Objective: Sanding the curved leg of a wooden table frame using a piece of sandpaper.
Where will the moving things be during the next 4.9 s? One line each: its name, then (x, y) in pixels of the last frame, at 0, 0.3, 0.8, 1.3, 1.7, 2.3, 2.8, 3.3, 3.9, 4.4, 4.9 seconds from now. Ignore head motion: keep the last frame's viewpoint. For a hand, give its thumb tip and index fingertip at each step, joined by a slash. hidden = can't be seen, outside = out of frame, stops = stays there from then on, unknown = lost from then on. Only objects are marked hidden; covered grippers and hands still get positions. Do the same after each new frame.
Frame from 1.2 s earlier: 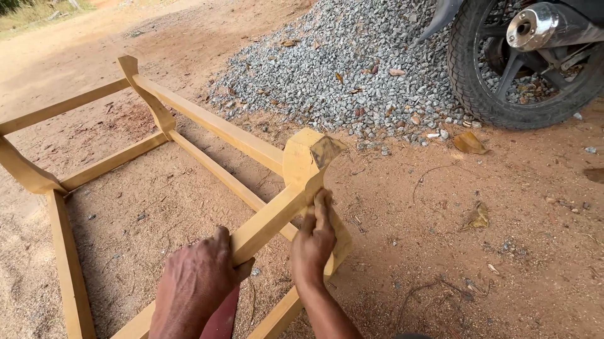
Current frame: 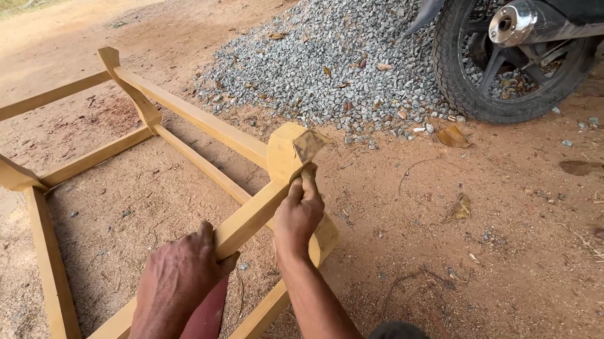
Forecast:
small piece of reddish-brown sandpaper: (308, 173) (308, 178) (299, 187) (313, 212) (304, 206) (308, 198) (338, 222) (354, 233) (411, 199) (409, 175) (387, 194)
left hand: (234, 256)/(204, 251) (233, 252)/(207, 245) (237, 254)/(206, 243) (232, 251)/(202, 245) (232, 253)/(203, 249) (242, 256)/(204, 235) (276, 257)/(294, 210) (329, 263)/(322, 208) (288, 335)/(296, 318) unknown
right hand: (300, 185)/(306, 166) (300, 201)/(305, 175) (290, 204)/(302, 179) (303, 226)/(306, 200) (295, 229)/(299, 199) (300, 223)/(304, 195) (352, 224)/(346, 207) (366, 230)/(360, 215) (404, 214)/(408, 193) (388, 187)/(395, 165) (348, 222)/(348, 201)

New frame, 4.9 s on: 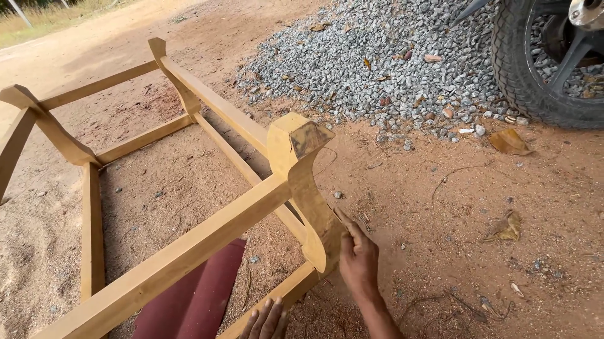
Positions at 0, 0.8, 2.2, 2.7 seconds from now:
small piece of reddish-brown sandpaper: (405, 204) (371, 230) (381, 230) (379, 232)
right hand: (359, 231)/(361, 207) (381, 236)/(382, 236) (385, 229)/(385, 225) (382, 231)/(382, 223)

